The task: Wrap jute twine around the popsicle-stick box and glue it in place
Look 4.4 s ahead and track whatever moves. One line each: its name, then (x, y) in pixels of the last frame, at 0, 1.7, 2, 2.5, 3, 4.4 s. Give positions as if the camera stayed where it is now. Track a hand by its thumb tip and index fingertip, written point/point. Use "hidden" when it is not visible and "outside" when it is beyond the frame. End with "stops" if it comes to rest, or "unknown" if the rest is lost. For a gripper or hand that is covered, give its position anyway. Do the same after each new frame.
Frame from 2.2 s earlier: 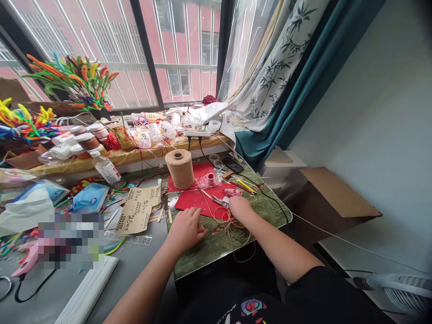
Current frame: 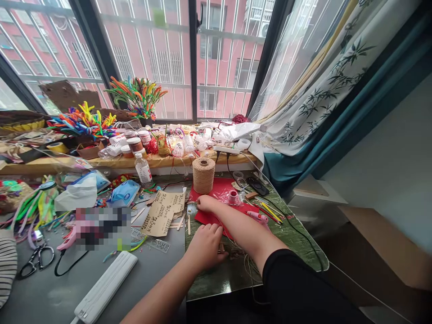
loose jute twine strand: (248, 265) (261, 263) (261, 263) (252, 258) (251, 261) (253, 258)
right hand: (194, 205)/(196, 203) (280, 286)/(276, 282) (228, 184)/(215, 178) (198, 170)/(202, 165) (210, 186)/(215, 180) (264, 261)/(248, 248)

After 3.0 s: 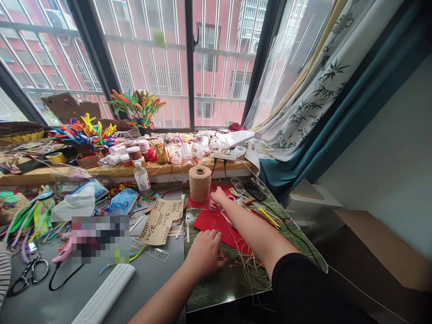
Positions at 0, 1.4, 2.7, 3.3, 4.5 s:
jute twine spool: (200, 184) (200, 184) (201, 185) (205, 183) (221, 189)
loose jute twine strand: (251, 268) (252, 264) (249, 265) (253, 266) (262, 262)
right hand: (209, 193)/(213, 187) (262, 265)/(247, 253) (197, 174)/(199, 171) (224, 196)/(219, 192) (225, 196)/(218, 185)

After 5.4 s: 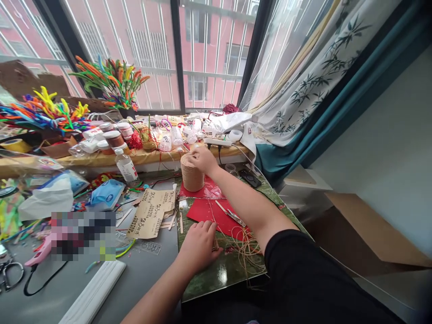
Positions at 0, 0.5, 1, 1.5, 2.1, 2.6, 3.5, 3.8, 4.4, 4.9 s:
jute twine spool: (192, 173) (214, 181) (214, 181) (214, 181) (199, 176) (197, 173) (197, 173) (199, 189) (191, 168) (202, 172)
loose jute twine strand: (248, 249) (251, 259) (253, 256) (245, 256) (248, 249) (241, 252) (247, 257) (252, 252) (238, 251) (232, 250)
right hand: (190, 158)/(193, 156) (210, 180)/(206, 180) (224, 209)/(217, 203) (242, 245)/(232, 240) (198, 176)/(194, 167) (208, 179)/(210, 176) (241, 231)/(236, 223) (208, 196)/(205, 181) (190, 168)/(190, 158) (202, 184)/(205, 181)

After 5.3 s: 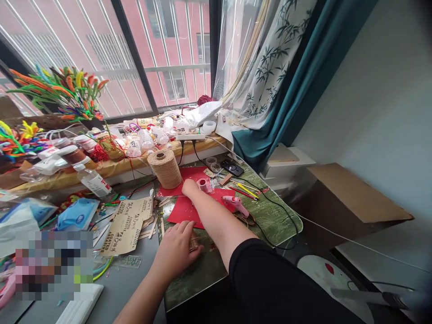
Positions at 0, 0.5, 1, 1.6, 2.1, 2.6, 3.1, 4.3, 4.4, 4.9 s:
jute twine spool: (165, 168) (165, 168) (165, 168) (164, 184) (160, 174) (173, 172) stops
twine-wrapped popsicle-stick box: (194, 244) (194, 244) (194, 244) (194, 244) (194, 244) (194, 244) (194, 244) (180, 254) (177, 256) (174, 257)
loose jute twine strand: (215, 250) (224, 246) (224, 241) (230, 246) (217, 250) (223, 249) (230, 245) (227, 232) (228, 233) (221, 235)
left hand: (199, 246)/(196, 226) (199, 247)/(195, 227) (198, 248)/(195, 227) (197, 250)/(193, 227) (196, 250)/(192, 227) (197, 250)/(193, 227) (198, 249)/(194, 227) (182, 268)/(170, 243) (176, 268)/(166, 246) (172, 270)/(165, 248)
right hand: (178, 188)/(181, 184) (198, 207)/(199, 210) (237, 246)/(240, 253) (177, 184)/(164, 176) (152, 170)/(158, 162) (174, 182)/(178, 179) (194, 196)/(190, 193) (197, 253)/(196, 256) (194, 252)/(194, 256) (187, 249)/(190, 252)

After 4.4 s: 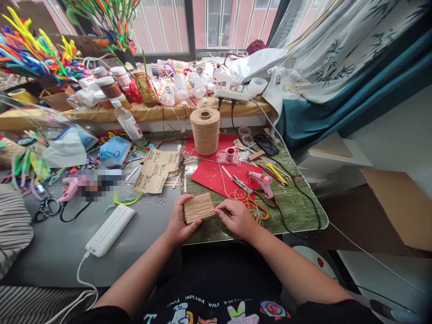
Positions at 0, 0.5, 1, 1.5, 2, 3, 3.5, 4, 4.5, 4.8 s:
twine-wrapped popsicle-stick box: (198, 208) (195, 208) (206, 210) (208, 208) (211, 209) (209, 206) (217, 204) (210, 205) (204, 206) (206, 207)
loose jute twine strand: (246, 204) (238, 204) (242, 209) (244, 202) (246, 205) (244, 205) (238, 230) (246, 201) (242, 202) (241, 203)
left hand: (200, 218)/(192, 197) (195, 218)/(191, 199) (211, 217)/(209, 191) (208, 219)/(201, 198) (219, 221)/(215, 196) (213, 220)/(210, 193) (222, 212)/(220, 188) (215, 215)/(207, 195) (204, 216)/(206, 193) (204, 216)/(208, 195)
right hand: (218, 211)/(216, 214) (211, 206)/(212, 209) (211, 207)/(213, 210) (223, 210)/(224, 212) (218, 208)/(221, 208) (215, 210)/(215, 213) (222, 205)/(226, 205) (220, 210)/(222, 211) (216, 211)/(216, 215) (219, 208)/(222, 209)

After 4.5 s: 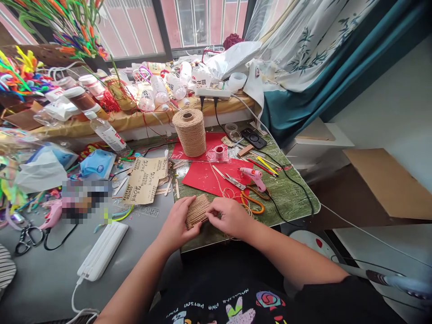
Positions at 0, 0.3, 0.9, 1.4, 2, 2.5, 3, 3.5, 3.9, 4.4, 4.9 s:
twine-wrapped popsicle-stick box: (197, 211) (199, 211) (207, 207) (205, 207) (205, 209) (206, 210) (209, 202) (196, 206) (198, 206) (208, 201) (207, 202)
loose jute twine strand: (236, 200) (236, 201) (241, 232) (241, 201) (236, 233) (236, 230) (241, 233) (245, 209) (237, 234) (241, 230) (242, 232)
left hand: (198, 222)/(197, 198) (198, 222)/(199, 200) (215, 218)/(208, 191) (201, 216)/(198, 195) (209, 222)/(200, 200) (211, 221)/(205, 198) (216, 213)/(206, 189) (200, 216)/(194, 194) (201, 217)/(198, 196) (213, 211)/(210, 188) (214, 211)/(210, 189)
right hand: (209, 215)/(209, 219) (212, 212)/(215, 212) (214, 207)/(216, 207) (211, 212)/(213, 212) (219, 211)/(219, 213) (218, 209)/(219, 210) (218, 205)/(220, 207) (203, 212)/(205, 216) (213, 208)/(212, 208) (214, 206)/(217, 204) (217, 201)/(219, 203)

